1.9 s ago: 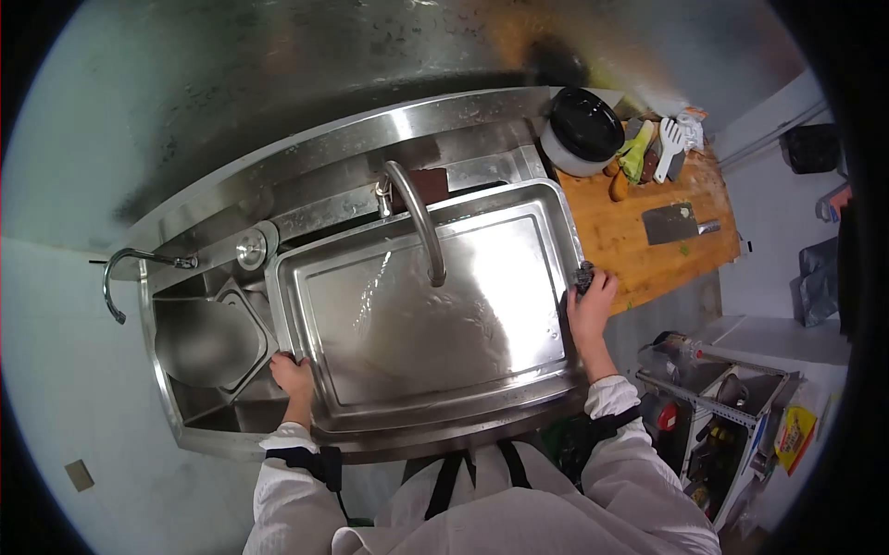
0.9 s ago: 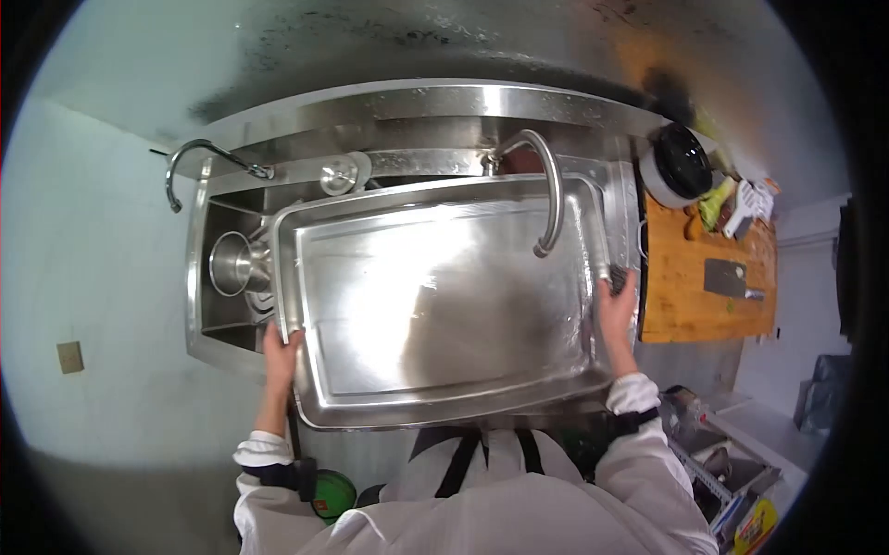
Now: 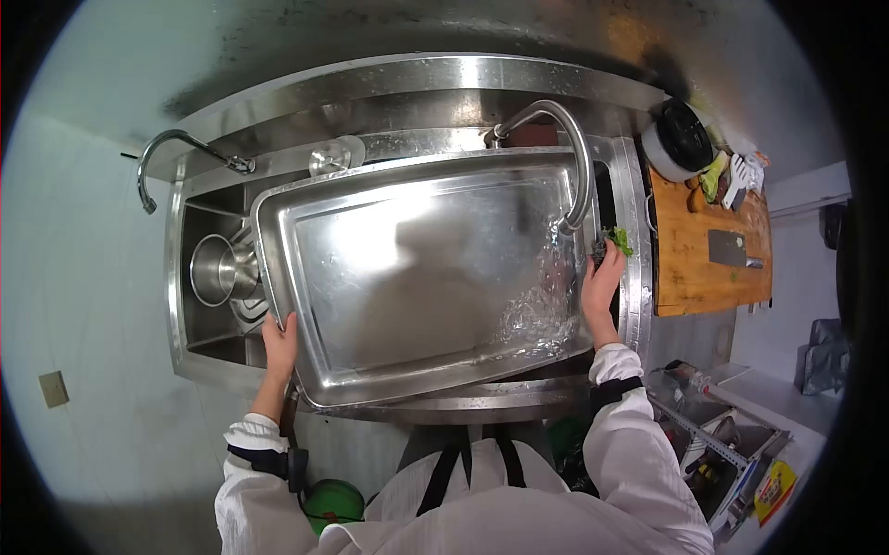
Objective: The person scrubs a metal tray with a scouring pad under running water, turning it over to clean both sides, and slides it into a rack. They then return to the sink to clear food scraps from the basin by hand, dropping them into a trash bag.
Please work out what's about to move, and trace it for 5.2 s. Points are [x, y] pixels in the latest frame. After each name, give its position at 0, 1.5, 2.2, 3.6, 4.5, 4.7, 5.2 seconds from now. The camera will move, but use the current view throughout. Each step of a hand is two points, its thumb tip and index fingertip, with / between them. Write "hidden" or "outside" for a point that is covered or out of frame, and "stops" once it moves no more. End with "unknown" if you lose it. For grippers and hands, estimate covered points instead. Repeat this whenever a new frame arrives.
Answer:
large stainless steel tray: [428, 275] [428, 263] [423, 269] [426, 273] [434, 258] [445, 259] [440, 263]
steel wool scouring pad: [601, 250] [539, 204] [541, 252] [341, 372] [565, 260] [599, 173] [599, 310]
right hand: [595, 258]/[609, 238] [540, 218]/[541, 182] [544, 264]/[542, 236] [354, 395]/[333, 379] [576, 275]/[575, 267] [599, 192]/[594, 169] [592, 330]/[593, 308]

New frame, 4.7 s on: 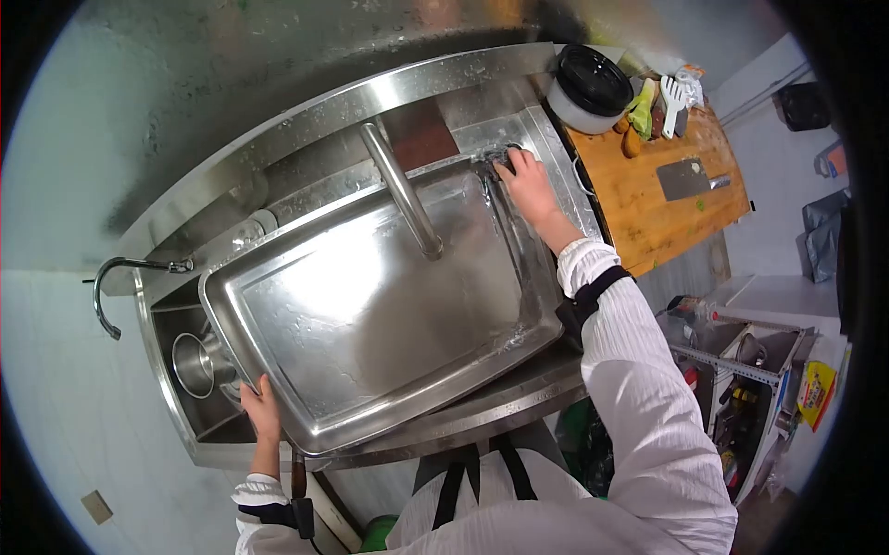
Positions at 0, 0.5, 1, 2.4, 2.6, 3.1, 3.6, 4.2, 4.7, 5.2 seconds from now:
large stainless steel tray: [382, 298] [379, 303] [379, 300] [370, 316] [365, 321] [356, 325] [348, 336] [358, 333] [363, 335] [406, 340]
steel wool scouring pad: [506, 160] [556, 297] [492, 334] [404, 325] [335, 222] [361, 192] hidden hidden [517, 320] [532, 317]
left hand: [263, 376]/[259, 377] [262, 380]/[257, 377] [261, 379]/[255, 375] [266, 377]/[260, 381] [267, 378]/[260, 379] [273, 370]/[265, 372] [269, 375]/[261, 373] [283, 368]/[274, 364] [282, 371]/[274, 364] [296, 377]/[288, 367]
right hand: [512, 179]/[498, 158] [555, 319]/[550, 297] [506, 347]/[494, 345] [409, 328]/[406, 312] [334, 231]/[342, 211] [362, 212]/[363, 198] [369, 205]/[375, 202] [364, 205]/[370, 197] [514, 309]/[520, 306] [530, 332]/[541, 304]

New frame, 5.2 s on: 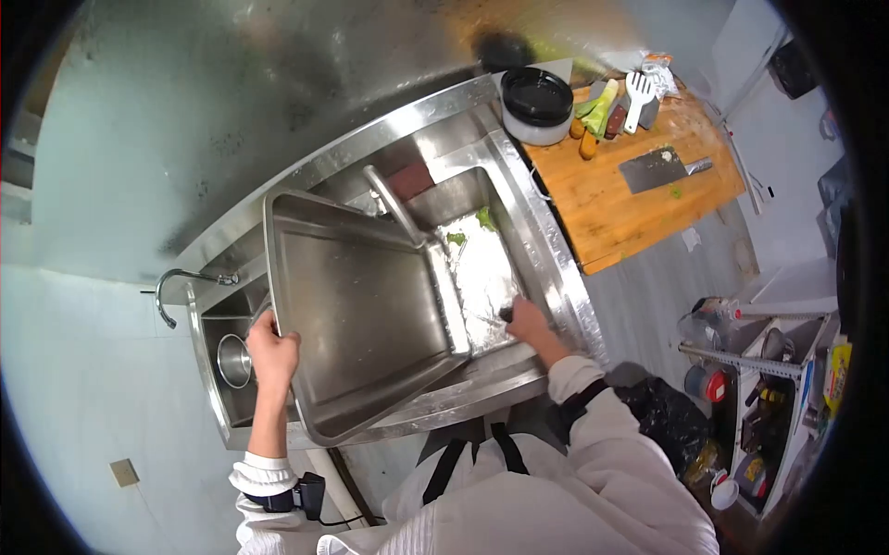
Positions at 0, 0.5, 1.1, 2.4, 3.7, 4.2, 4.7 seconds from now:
large stainless steel tray: [364, 312] [329, 320] [347, 401] [449, 412] [449, 343] [448, 349] [438, 364]
steel wool scouring pad: [507, 314] [505, 323] [497, 319] [569, 373] hidden [405, 250] [427, 287]
left hand: [288, 330]/[284, 324] [210, 394]/[204, 383] [306, 537]/[313, 549] [365, 473]/[379, 456] [368, 457]/[375, 455] [366, 460]/[376, 459] [362, 467]/[372, 460]
right hand: [505, 327]/[516, 303] [509, 330]/[503, 317] [493, 301]/[479, 310] [554, 359]/[547, 348] [374, 217]/[371, 217] [426, 261]/[400, 254] [449, 315]/[425, 299]

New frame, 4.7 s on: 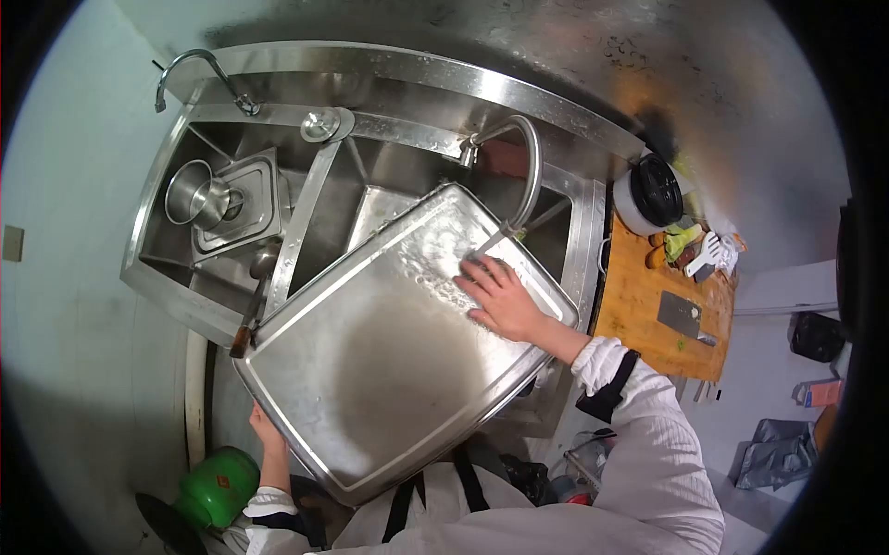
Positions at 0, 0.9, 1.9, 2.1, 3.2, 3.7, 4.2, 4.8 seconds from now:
large stainless steel tray: [400, 340] [385, 327] [394, 317] [389, 306] [416, 313] [398, 325] [386, 315] [388, 306]
steel wool scouring pad: [474, 269] [509, 304] [448, 371] [415, 319] [359, 286] [373, 294] [432, 421] [289, 334]
left hand: [257, 396]/[272, 395] [257, 395]/[272, 388] [298, 387]/[310, 377] [298, 379]/[307, 366] [339, 405]/[353, 401] [325, 390]/[342, 391] [302, 357]/[327, 351] [329, 364]/[327, 347]
right hand: [473, 311]/[463, 280] [491, 323]/[506, 299] [436, 405]/[437, 371] [421, 352]/[404, 322] [359, 327]/[337, 282] [377, 328]/[359, 286] [451, 450]/[410, 441] [309, 369]/[277, 344]

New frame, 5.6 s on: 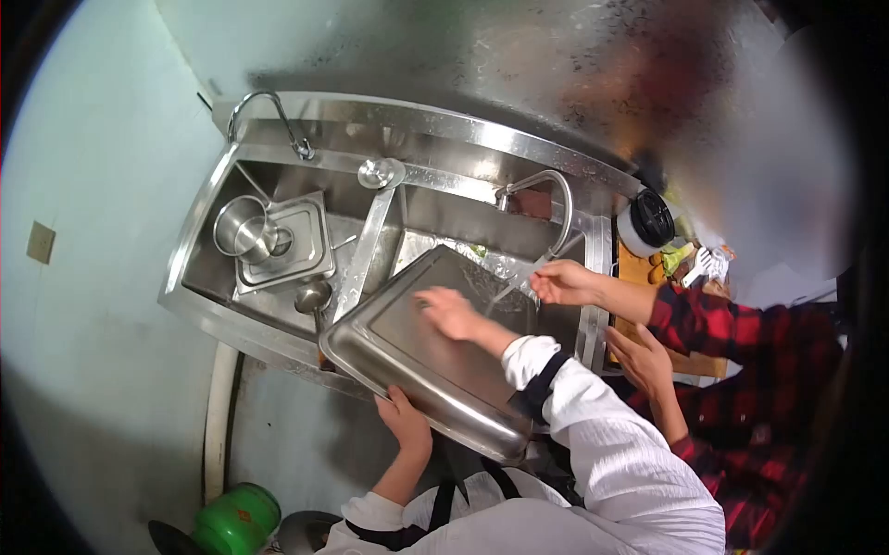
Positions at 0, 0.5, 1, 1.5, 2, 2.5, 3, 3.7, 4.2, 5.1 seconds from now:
large stainless steel tray: [433, 350] [438, 373] outside hidden hidden hidden outside hidden hidden outside
steel wool scouring pad: [428, 304] [529, 349] hidden hidden hidden hidden hidden hidden hidden hidden
left hand: [393, 386]/[392, 379] [348, 280]/[348, 270] [88, 372]/[118, 342] unknown
right hand: [427, 312]/[421, 294] [526, 352]/[530, 342] [495, 395]/[497, 369] [409, 404]/[398, 434] outside outside outside unknown

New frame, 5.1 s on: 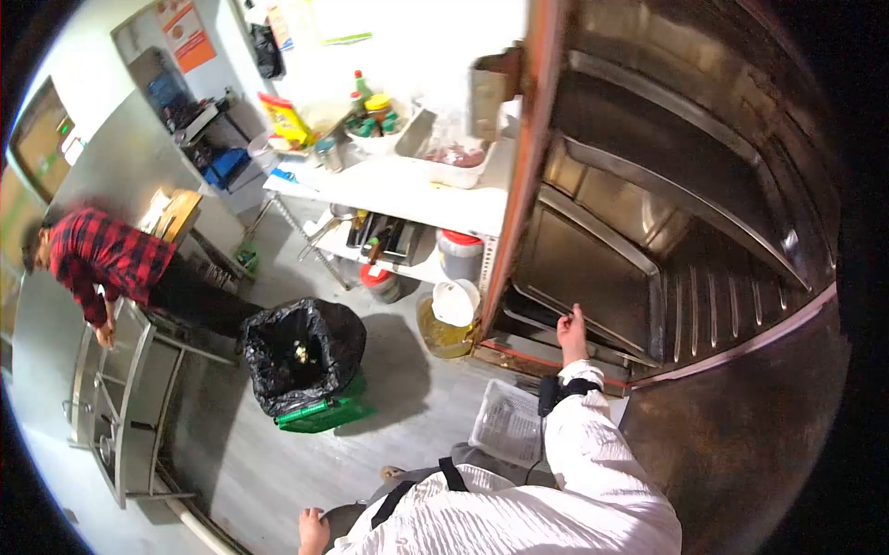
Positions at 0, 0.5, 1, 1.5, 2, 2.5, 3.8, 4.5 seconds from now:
large stainless steel tray: [583, 275] [563, 313] hidden hidden hidden hidden hidden hidden
left hand: [325, 521]/[320, 511] [301, 550]/[299, 547] [280, 548]/[279, 547] [238, 537]/[247, 547] [191, 522]/[194, 524] [140, 470]/[139, 470] [100, 410]/[97, 407] [144, 377]/[145, 377]
right hand: [576, 304]/[573, 309] [544, 350]/[540, 343] [402, 444]/[406, 444] [230, 429]/[238, 426] [222, 397]/[226, 394] [188, 378]/[187, 378] [100, 341]/[103, 342] [117, 339]/[118, 339]

